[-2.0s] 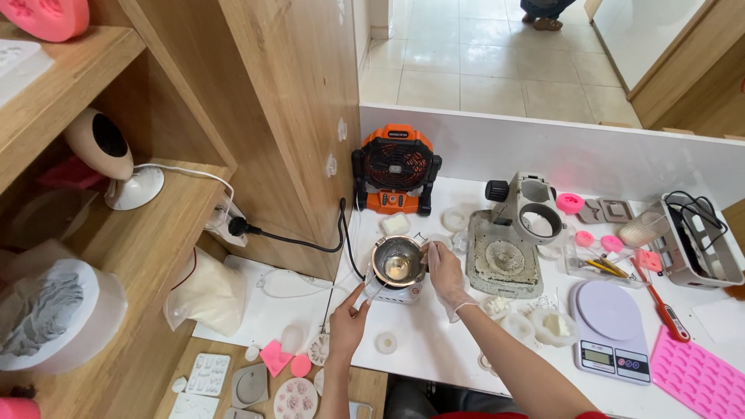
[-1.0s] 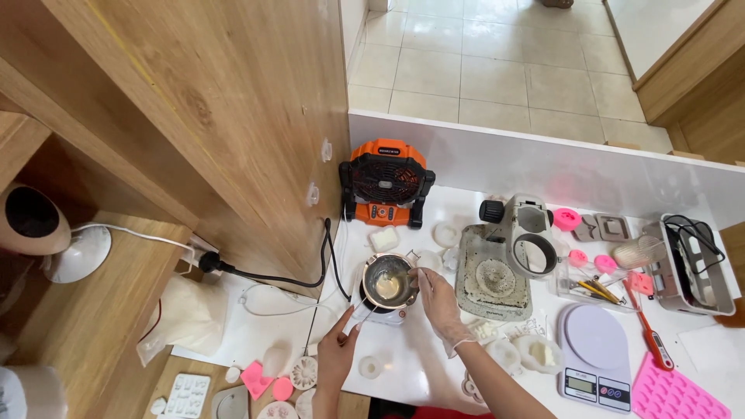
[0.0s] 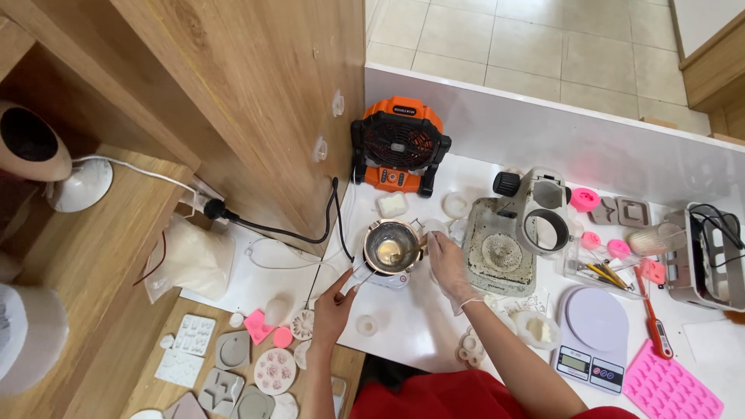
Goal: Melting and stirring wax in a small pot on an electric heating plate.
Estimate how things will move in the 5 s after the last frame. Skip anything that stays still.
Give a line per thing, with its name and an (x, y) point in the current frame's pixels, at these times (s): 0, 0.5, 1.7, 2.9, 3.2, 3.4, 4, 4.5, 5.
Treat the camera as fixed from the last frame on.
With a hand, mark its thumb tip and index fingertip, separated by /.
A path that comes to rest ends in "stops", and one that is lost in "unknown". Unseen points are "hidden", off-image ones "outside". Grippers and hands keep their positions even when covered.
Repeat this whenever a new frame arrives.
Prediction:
right hand: (430, 237)/(421, 245) (427, 235)/(415, 242) (420, 235)/(409, 243) (422, 234)/(413, 243) (422, 235)/(412, 245) (426, 231)/(415, 238) (430, 232)/(420, 240) (418, 232)/(406, 240) (426, 235)/(412, 241)

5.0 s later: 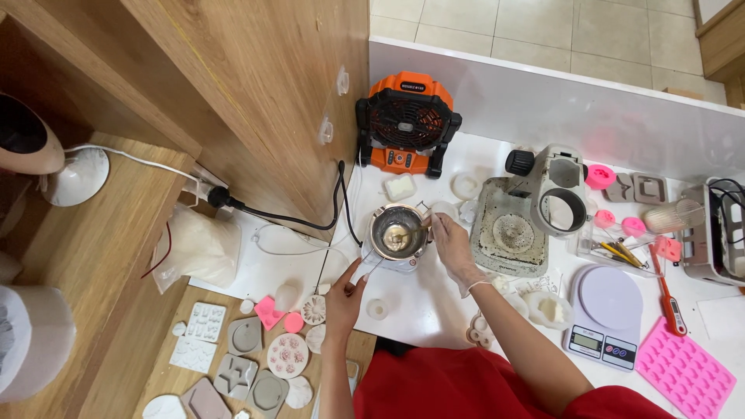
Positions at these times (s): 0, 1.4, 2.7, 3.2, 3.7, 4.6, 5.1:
small metal stirring spoon: (417, 230) (404, 229) (405, 224) (403, 227) (404, 224) (395, 236) (419, 222)
right hand: (435, 218)/(421, 225) (421, 220)/(411, 226) (419, 223)/(410, 225) (413, 226)/(408, 225) (418, 225)/(409, 224) (407, 235)/(404, 239) (443, 214)/(431, 217)

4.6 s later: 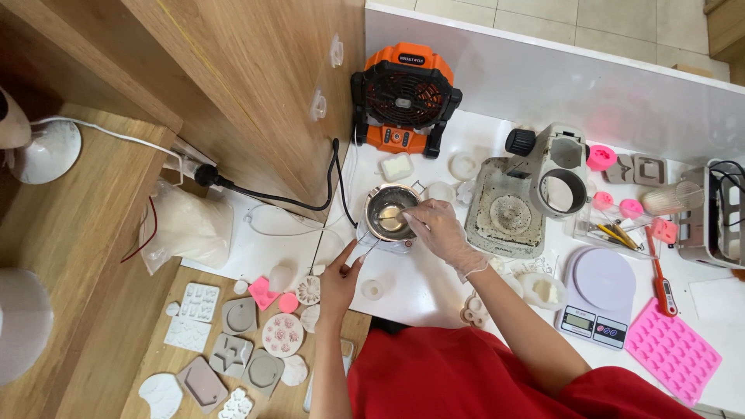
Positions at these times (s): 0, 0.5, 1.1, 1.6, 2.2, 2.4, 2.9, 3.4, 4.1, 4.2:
small metal stirring spoon: (393, 216) (418, 202) (413, 204) (412, 209) (416, 211) (417, 213) (410, 210) (406, 208) (404, 217) (403, 209)
right hand: (406, 215)/(402, 219) (443, 194)/(431, 197) (431, 197)/(421, 201) (433, 201)/(423, 204) (435, 204)/(425, 207) (436, 204)/(425, 208) (428, 203)/(416, 208) (418, 203)/(408, 205) (420, 209)/(409, 215) (416, 204)/(404, 208)

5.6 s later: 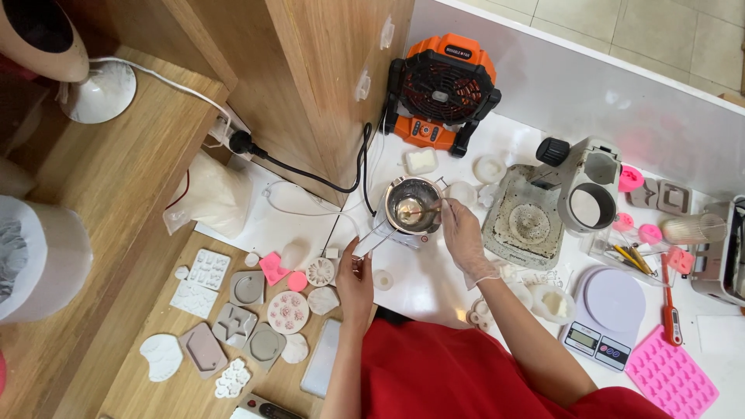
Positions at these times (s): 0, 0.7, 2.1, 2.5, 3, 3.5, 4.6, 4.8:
small metal stirring spoon: (426, 211) (429, 212) (435, 210) (430, 207) (432, 199) (435, 205) (438, 201) (438, 197)
right hand: (446, 205)/(432, 209) (450, 202)/(436, 212) (454, 198)/(445, 208) (449, 195)/(436, 205) (453, 191)/(439, 200) (459, 189)/(448, 200) (464, 195)/(450, 198) (458, 203)/(450, 198)

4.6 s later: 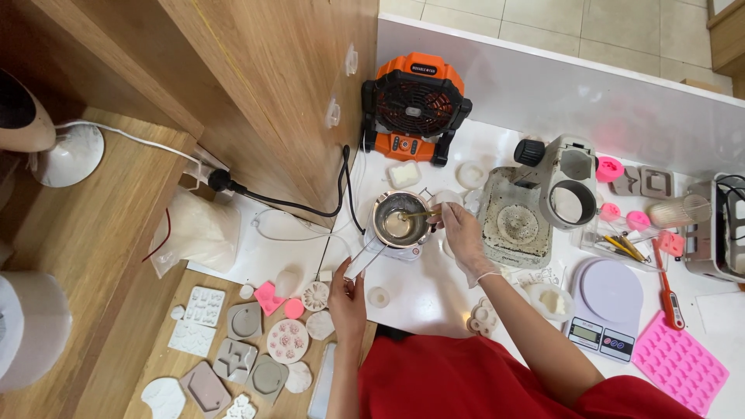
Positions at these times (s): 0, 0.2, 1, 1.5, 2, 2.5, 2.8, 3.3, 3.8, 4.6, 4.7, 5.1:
small metal stirring spoon: (419, 214) (419, 211) (412, 220) (404, 221) (406, 223) (411, 224) (416, 222) (407, 224) (400, 223) (393, 226) stops
right hand: (443, 206)/(430, 210) (439, 214)/(431, 210) (420, 208)/(416, 210) (412, 213)/(410, 214) (415, 213)/(412, 213) (422, 217)/(417, 224) (424, 213)/(420, 221) (417, 217)/(415, 223) (413, 222)/(408, 224) (403, 224)/(401, 225) stops

